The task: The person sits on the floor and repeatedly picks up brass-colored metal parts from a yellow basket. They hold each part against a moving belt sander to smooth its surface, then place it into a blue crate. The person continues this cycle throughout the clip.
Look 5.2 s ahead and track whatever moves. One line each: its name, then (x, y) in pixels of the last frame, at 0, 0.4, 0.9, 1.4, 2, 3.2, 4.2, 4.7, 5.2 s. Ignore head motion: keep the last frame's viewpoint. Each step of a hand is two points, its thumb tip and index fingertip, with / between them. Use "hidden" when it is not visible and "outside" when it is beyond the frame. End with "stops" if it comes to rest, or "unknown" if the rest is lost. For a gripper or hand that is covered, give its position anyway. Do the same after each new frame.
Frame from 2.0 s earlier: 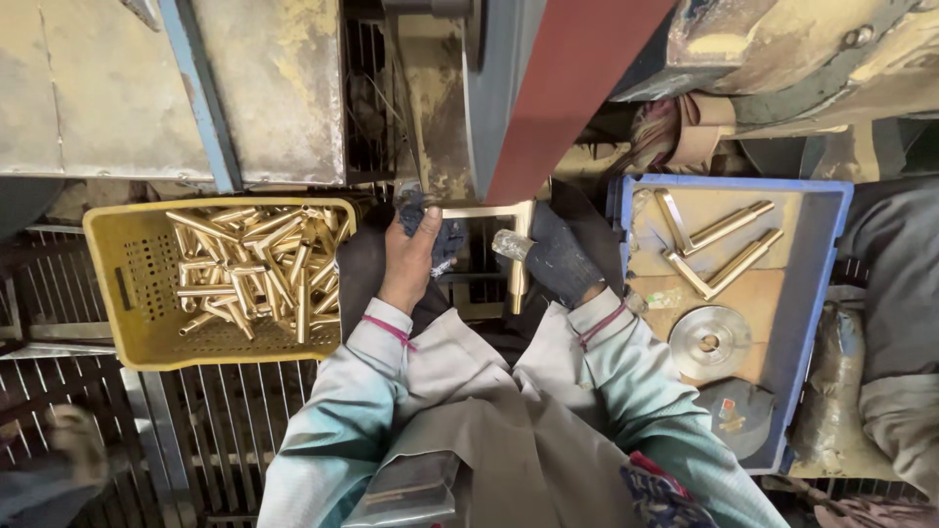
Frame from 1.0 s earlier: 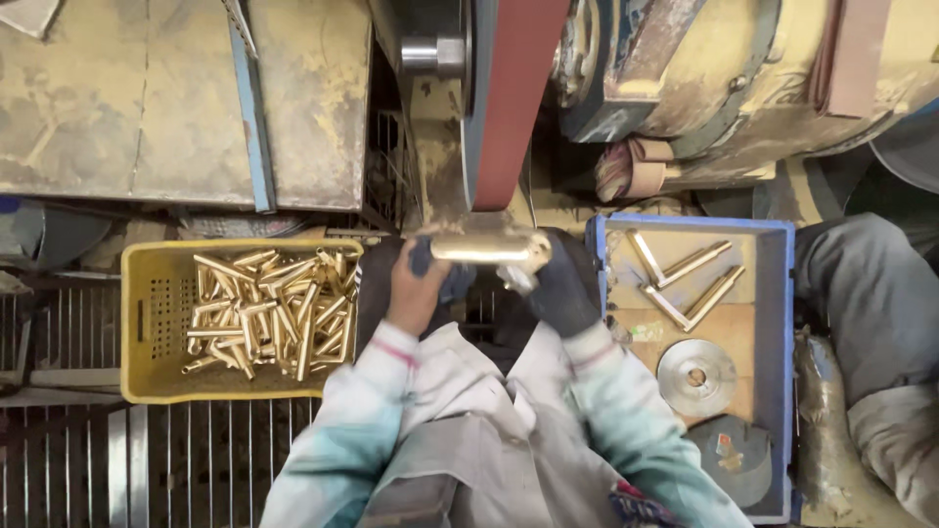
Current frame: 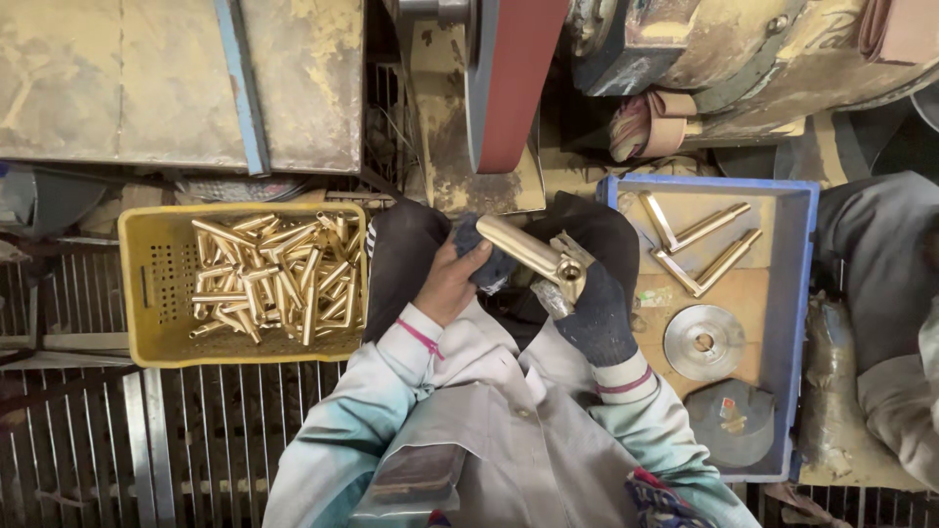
L-shaped brass handle: (531, 252) (544, 205) (528, 192) (533, 197) (525, 193) (517, 186) (539, 184) (571, 279) (552, 310)
dark blue rag: (481, 252) (498, 212) (475, 204) (477, 204) (470, 201) (462, 197) (488, 191) (493, 283) (471, 336)
left hand: (486, 243)/(494, 221) (501, 194)/(514, 189) (478, 180)/(486, 181) (482, 180)/(488, 183) (475, 174)/(477, 181) (467, 167)/(471, 175) (497, 159)/(501, 162) (510, 293)/(501, 242) (489, 342)/(478, 294)
right hand: (538, 286)/(564, 244) (544, 234)/(567, 202) (517, 213)/(538, 189) (519, 214)/(537, 191) (510, 209)/(525, 195) (496, 199)/(509, 196) (520, 202)/(535, 199) (582, 298)/(613, 251) (559, 306)/(580, 249)

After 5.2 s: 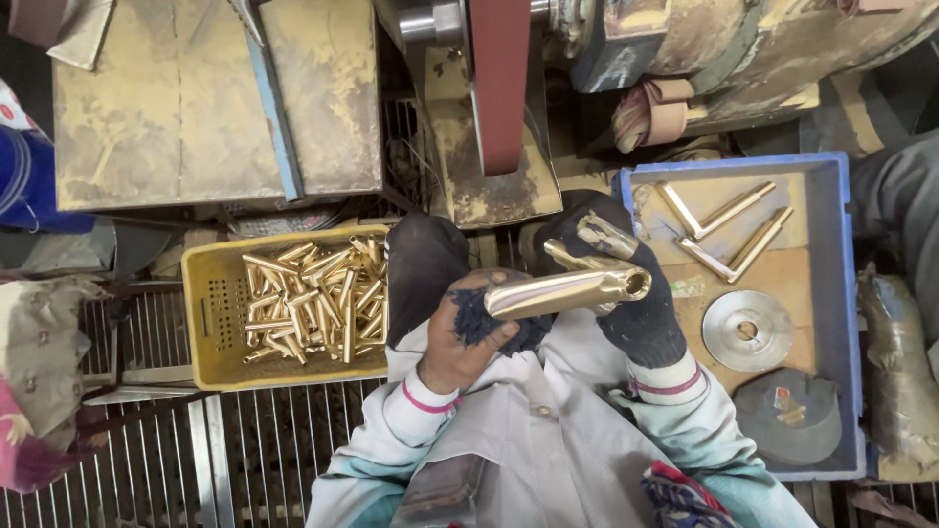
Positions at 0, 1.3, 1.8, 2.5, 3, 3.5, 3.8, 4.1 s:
L-shaped brass handle: (569, 290) (561, 198) (536, 194) (568, 278) (555, 308) (487, 271) (389, 261) (306, 304)
dark blue rag: (493, 321) (507, 213) (484, 207) (495, 328) (474, 329) (446, 335) (364, 332) (317, 359)
left hand: (511, 326)/(497, 282) (511, 189)/(519, 186) (487, 179)/(491, 183) (517, 331)/(498, 289) (490, 342)/(483, 305) (446, 323)/(438, 300) (342, 313)/(346, 309) (293, 334)/(291, 336)
right hand: (577, 288)/(591, 231) (547, 215)/(567, 179) (520, 204)/(532, 196) (579, 257)/(588, 198) (567, 259)/(552, 223) (471, 273)/(455, 259) (433, 291)/(418, 278) (460, 281)/(447, 268)

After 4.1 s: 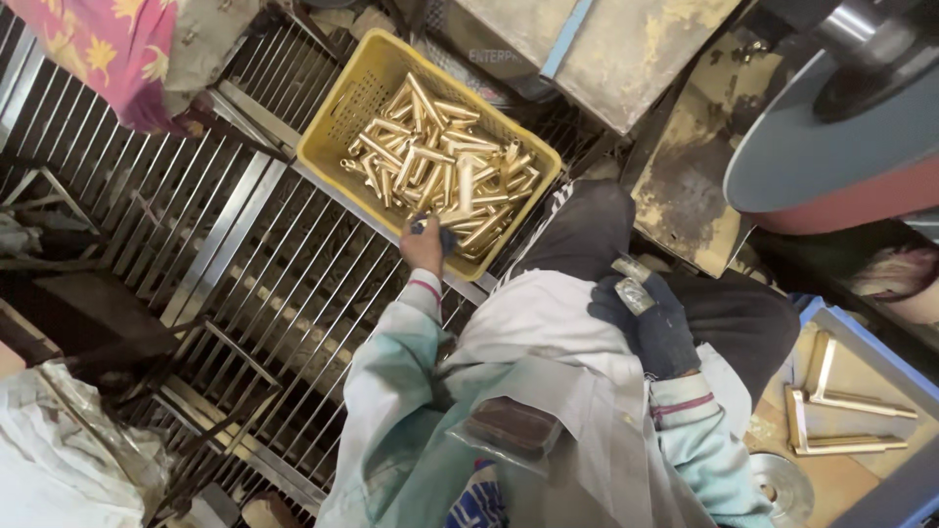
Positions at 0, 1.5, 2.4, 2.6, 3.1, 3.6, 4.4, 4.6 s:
L-shaped brass handle: (836, 400) (836, 400) (836, 400) (856, 413) (860, 416) (682, 394) (622, 313) (639, 292)
dark blue rag: (434, 235) (589, 218) (595, 207) (601, 206) (600, 203) (638, 347) (606, 318) (622, 298)
left hand: (436, 198)/(428, 196) (603, 237)/(598, 193) (607, 214)/(611, 185) (613, 213)/(618, 185) (610, 210)/(615, 184) (649, 356)/(655, 335) (618, 295)/(623, 284) (637, 269)/(640, 266)
right hand: (628, 287)/(619, 264) (694, 318)/(717, 290) (834, 405)/(879, 404) (862, 391)/(889, 384) (930, 430)/(936, 426) (789, 420)/(791, 392) (690, 337)/(705, 310) (714, 295)/(713, 283)

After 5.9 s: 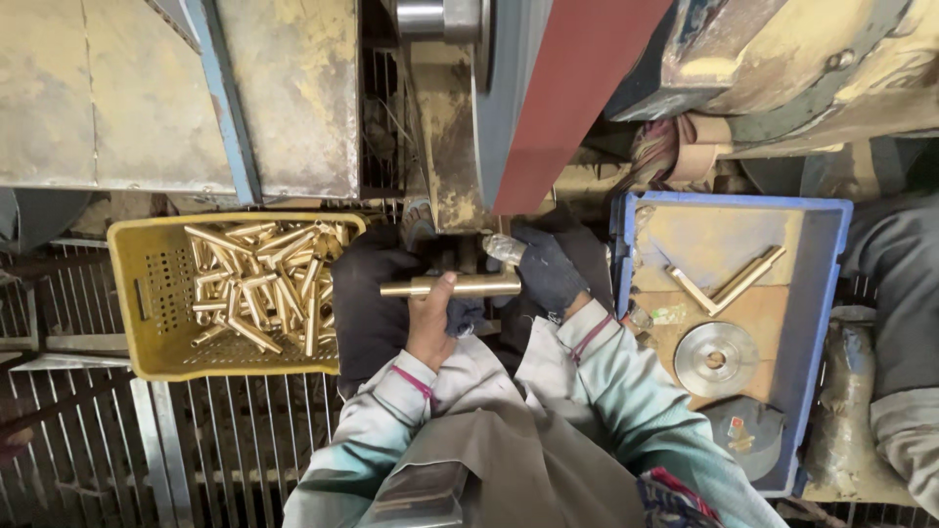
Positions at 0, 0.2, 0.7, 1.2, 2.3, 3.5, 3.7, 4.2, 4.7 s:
L-shaped brass handle: (477, 285) (477, 262) (484, 335) (481, 352) (482, 301) (470, 237) (469, 232) (466, 216) (477, 339)
dark blue rag: (462, 312) (460, 292) (456, 350) (450, 364) (465, 331) (461, 269) (462, 263) (465, 246) (465, 370)
left hand: (451, 274)/(457, 276) (446, 251)/(454, 253) (449, 329)/(452, 307) (447, 344)/(444, 320) (456, 297)/(456, 291) (448, 227)/(452, 229) (447, 220)/(452, 220) (448, 194)/(448, 192) (449, 342)/(446, 329)
right hand: (494, 249)/(484, 243) (500, 233)/(494, 231) (516, 354)/(520, 305) (508, 382)/(507, 343) (505, 267)/(503, 241) (507, 217)/(496, 237) (499, 213)/(494, 233) (472, 226)/(481, 212) (517, 327)/(497, 308)

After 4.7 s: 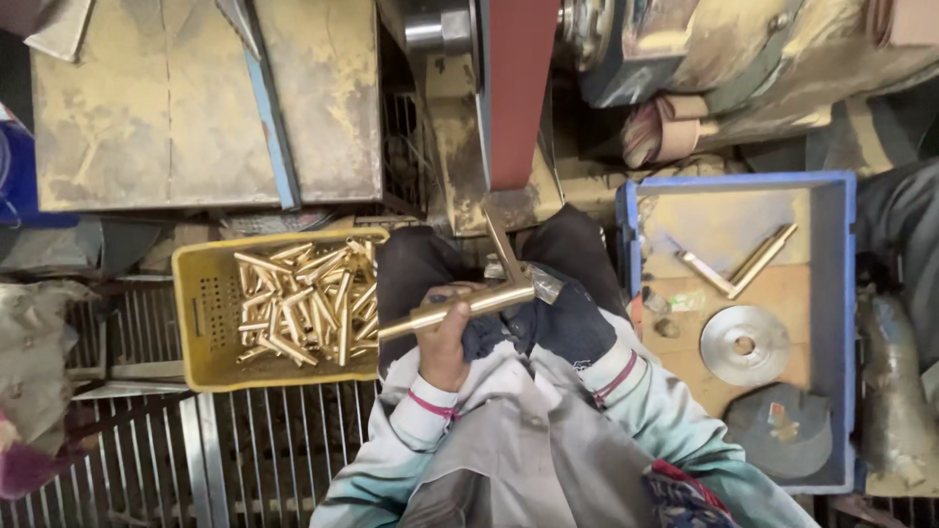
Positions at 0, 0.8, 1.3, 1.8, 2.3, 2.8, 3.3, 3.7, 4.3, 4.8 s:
L-shaped brass handle: (490, 299) (513, 340) (526, 326) (562, 278) (505, 301) (515, 265) (514, 222) (512, 216) (521, 210) (527, 212)
dark blue rag: (481, 331) (463, 388) (427, 347) (404, 321) (428, 306) (452, 292) (478, 262) (478, 250) (466, 237) (472, 227)
left hand: (465, 304)/(462, 296) (508, 390)/(485, 362) (535, 374)/(525, 363) (428, 334)/(395, 301) (438, 315)/(440, 276) (466, 297)/(454, 264) (497, 259)/(477, 234) (489, 245)/(475, 224) (447, 211)/(456, 213) (437, 181)/(458, 180)
right hand: (527, 287)/(508, 274) (532, 344)/(516, 312) (503, 369)/(487, 335) (533, 308)/(526, 277) (533, 330)/(529, 280) (520, 291)/(515, 253) (515, 241)/(506, 224) (512, 232)/(505, 213) (510, 236)/(511, 212) (507, 232)/(522, 213)

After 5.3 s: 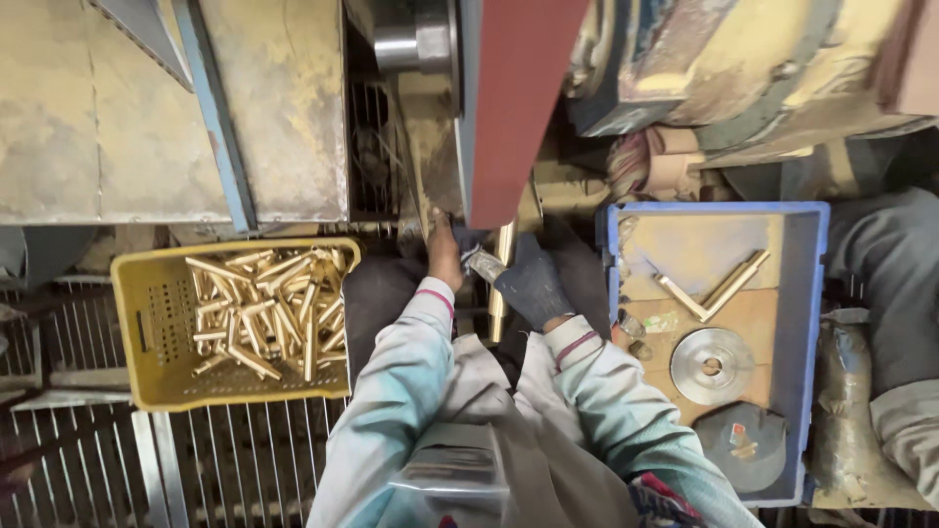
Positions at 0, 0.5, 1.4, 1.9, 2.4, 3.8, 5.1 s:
L-shaped brass handle: (505, 238) (499, 351) (492, 305) (498, 243) (505, 241) (504, 319) (532, 322)
dark blue rag: (467, 241) (411, 369) (416, 321) (430, 262) (438, 259) (385, 320) (412, 330)
left hand: (432, 191)/(467, 195) (381, 367)/(405, 321) (443, 325)/(426, 288) (437, 253)/(429, 236) (439, 239)/(436, 234) (427, 342)/(384, 303) (436, 340)/(413, 305)
right hand: (475, 262)/(509, 248) (514, 355)/(525, 306) (502, 333)/(507, 288) (491, 269)/(497, 238) (490, 262)/(493, 250) (478, 322)/(497, 282) (547, 350)/(553, 319)

